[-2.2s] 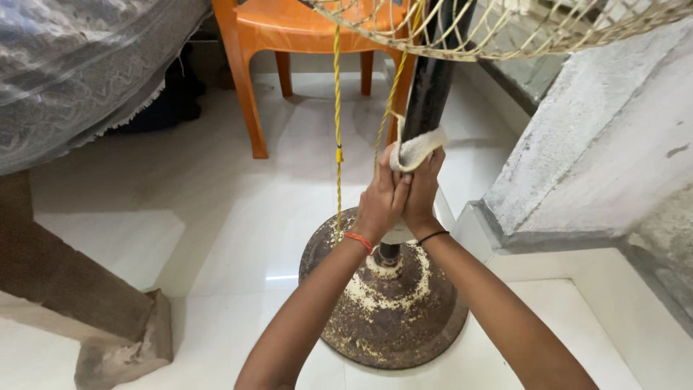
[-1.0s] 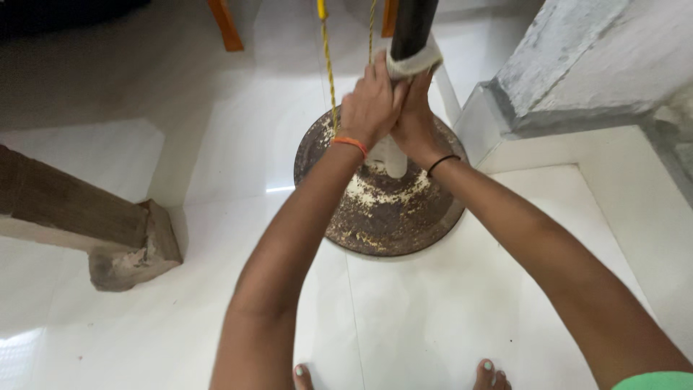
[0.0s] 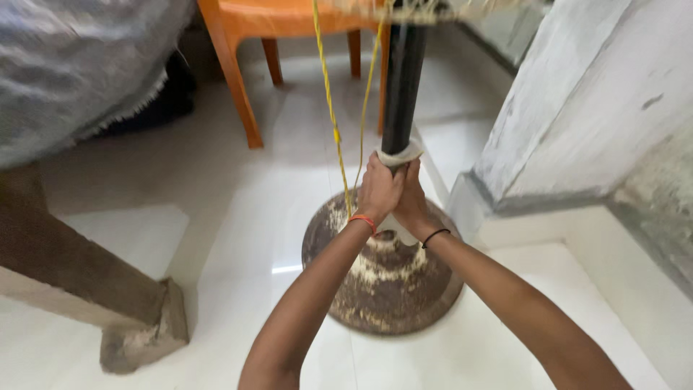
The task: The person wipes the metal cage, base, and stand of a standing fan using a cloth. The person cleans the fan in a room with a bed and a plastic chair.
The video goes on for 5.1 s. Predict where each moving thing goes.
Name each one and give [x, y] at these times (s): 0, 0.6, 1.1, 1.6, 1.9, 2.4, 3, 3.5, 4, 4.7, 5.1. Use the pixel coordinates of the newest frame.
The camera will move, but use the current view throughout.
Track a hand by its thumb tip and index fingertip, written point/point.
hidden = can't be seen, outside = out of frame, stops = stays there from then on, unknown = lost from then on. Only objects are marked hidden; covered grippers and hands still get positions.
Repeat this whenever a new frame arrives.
off-white cleaning cloth: [398, 158] [401, 156] [415, 56] [402, 171] [404, 42] [413, 42] [396, 139] [405, 78] [399, 162] [415, 61] [417, 71]
left hand: [405, 162]/[376, 146] [411, 161]/[380, 135] [425, 69]/[391, 50] [405, 179]/[382, 154] [402, 65]/[392, 48] [406, 67]/[393, 54] [392, 163]/[375, 145] [412, 97]/[380, 66] [401, 178]/[376, 156] [436, 76]/[391, 40] [430, 78]/[404, 46]
right hand: [377, 185]/[410, 147] [393, 170]/[404, 151] [397, 99]/[429, 61] [387, 188]/[405, 164] [399, 86]/[405, 58] [398, 80]/[409, 43] [388, 157]/[401, 130] [391, 105]/[423, 67] [403, 170]/[404, 156] [413, 96]/[426, 66] [424, 88]/[418, 72]

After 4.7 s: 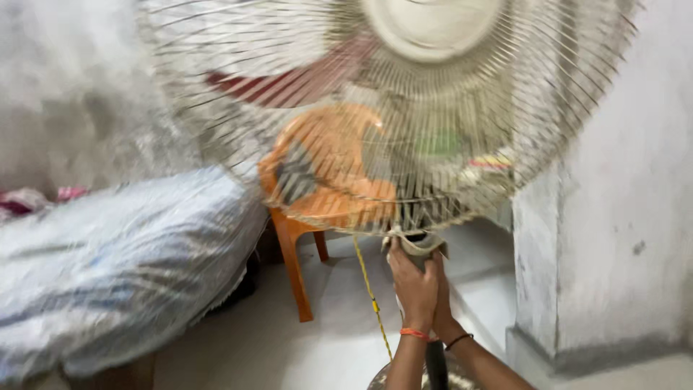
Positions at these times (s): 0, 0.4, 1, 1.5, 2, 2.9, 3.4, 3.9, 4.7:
off-white cleaning cloth: [417, 248] [421, 254] [424, 316] [399, 230] [420, 258] [420, 264] [421, 335] [396, 238] [401, 232]
left hand: [431, 260]/[396, 239] [429, 260]/[407, 240] [426, 341]/[404, 315] [403, 254]/[381, 231] [423, 275]/[396, 251] [410, 283]/[396, 264] [412, 357]/[402, 343] [402, 272]/[383, 254] [392, 265]/[390, 251]
right hand: [422, 271]/[429, 248] [430, 264]/[424, 252] [414, 330]/[431, 305] [393, 257]/[397, 233] [412, 283]/[414, 262] [410, 286]/[422, 265] [413, 355]/[416, 333] [389, 258]/[401, 235] [391, 254]/[402, 234]

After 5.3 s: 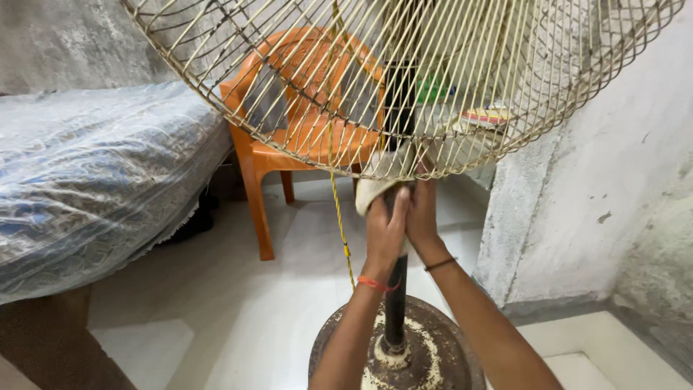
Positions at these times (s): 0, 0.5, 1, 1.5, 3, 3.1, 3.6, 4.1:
off-white cleaning cloth: [383, 177] [399, 195] [394, 206] [385, 181] [398, 262] [395, 224] [400, 253] [395, 307]
left hand: [407, 196]/[395, 182] [417, 209]/[402, 200] [408, 229]/[398, 213] [410, 203]/[386, 185] [404, 270]/[399, 279] [403, 239]/[392, 238] [407, 261]/[392, 250] [403, 320]/[390, 313]
right hand: [397, 192]/[414, 164] [399, 208]/[426, 176] [394, 224]/[400, 202] [402, 201]/[420, 174] [390, 281]/[406, 249] [387, 255]/[408, 225] [402, 261]/[408, 241] [399, 327]/[408, 317]

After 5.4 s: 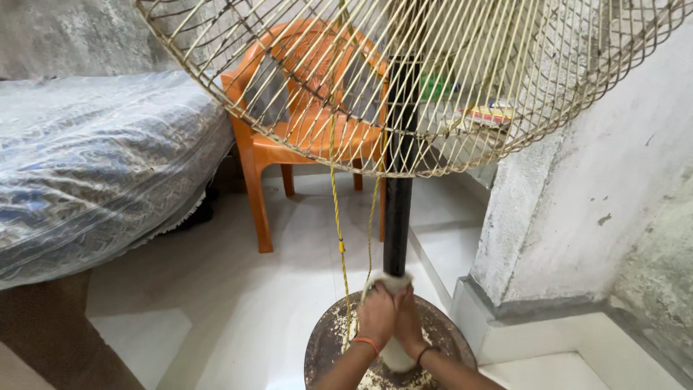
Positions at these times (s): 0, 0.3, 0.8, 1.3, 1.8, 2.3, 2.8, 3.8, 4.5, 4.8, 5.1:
off-white cleaning cloth: [388, 285] [393, 250] [393, 229] [408, 178] [403, 211] [413, 192] [401, 185] [371, 190] [391, 212] [377, 192] [401, 263]
left hand: [402, 291]/[379, 285] [403, 259]/[390, 259] [400, 240]/[383, 244] [426, 200]/[408, 187] [411, 226]/[398, 216] [431, 212]/[417, 191] [434, 209]/[405, 186] [423, 210]/[383, 188] [426, 229]/[388, 205] [422, 196]/[389, 169] [417, 279]/[376, 247]
right hand: [397, 287]/[402, 273] [386, 265]/[396, 247] [397, 236]/[406, 214] [420, 192]/[426, 171] [405, 229]/[416, 204] [419, 205]/[425, 186] [402, 211]/[426, 184] [396, 215]/[412, 189] [392, 246]/[387, 224] [384, 213]/[396, 186] [395, 284]/[395, 262]

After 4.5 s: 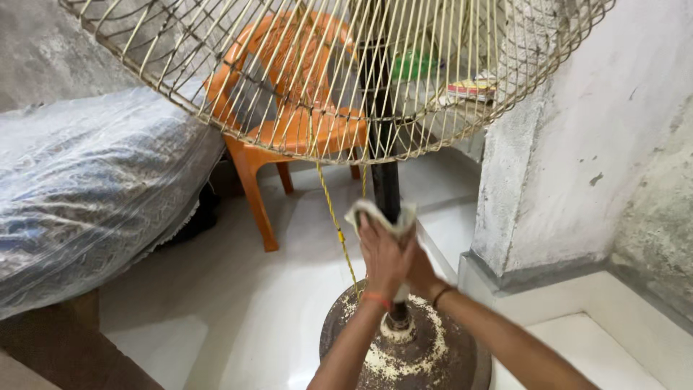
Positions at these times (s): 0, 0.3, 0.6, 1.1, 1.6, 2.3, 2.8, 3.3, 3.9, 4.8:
off-white cleaning cloth: [381, 219] [363, 202] [398, 269] [364, 158] [377, 209] [374, 204] [382, 215] [376, 189] [377, 245] [382, 277]
left hand: [417, 233]/[376, 213] [408, 202]/[371, 178] [415, 284]/[370, 257] [367, 194]/[339, 176] [373, 206]/[382, 199] [366, 181]/[346, 156] [395, 243]/[374, 213] [377, 209]/[359, 180] [379, 254]/[357, 225] [371, 233]/[356, 214]
right hand: [387, 253]/[380, 230] [374, 221]/[382, 193] [395, 290]/[392, 268] [363, 175]/[376, 142] [374, 209]/[389, 180] [371, 199]/[395, 164] [374, 228]/[399, 194] [364, 196]/[390, 159] [373, 251]/[397, 212] [383, 267]/[390, 258]

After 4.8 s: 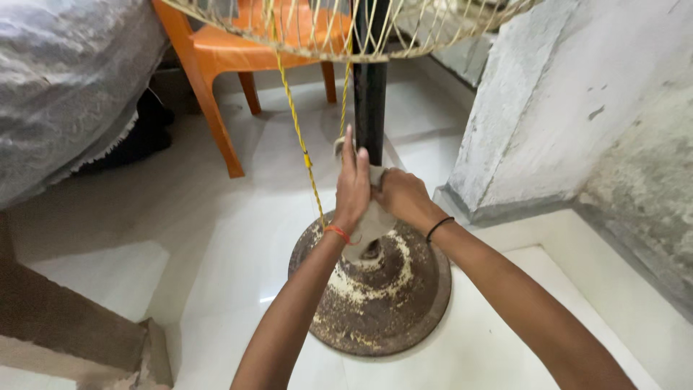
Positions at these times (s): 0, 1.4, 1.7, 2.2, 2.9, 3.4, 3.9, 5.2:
off-white cleaning cloth: [371, 200] [378, 172] [375, 202] [364, 125] [337, 35] [355, 40] [355, 94] [370, 245]
left hand: [363, 151]/[346, 128] [358, 179]/[349, 162] [366, 204]/[366, 189] [368, 144]/[358, 129] [343, 74]/[330, 58] [360, 114]/[346, 90] [377, 161]/[344, 118] [374, 240]/[363, 212]
right hand: [373, 190]/[381, 181] [358, 182]/[360, 172] [365, 214]/[367, 214] [358, 133]/[394, 93] [349, 50]/[359, 23] [341, 63]/[354, 30] [348, 92]/[359, 71] [367, 240]/[370, 236]

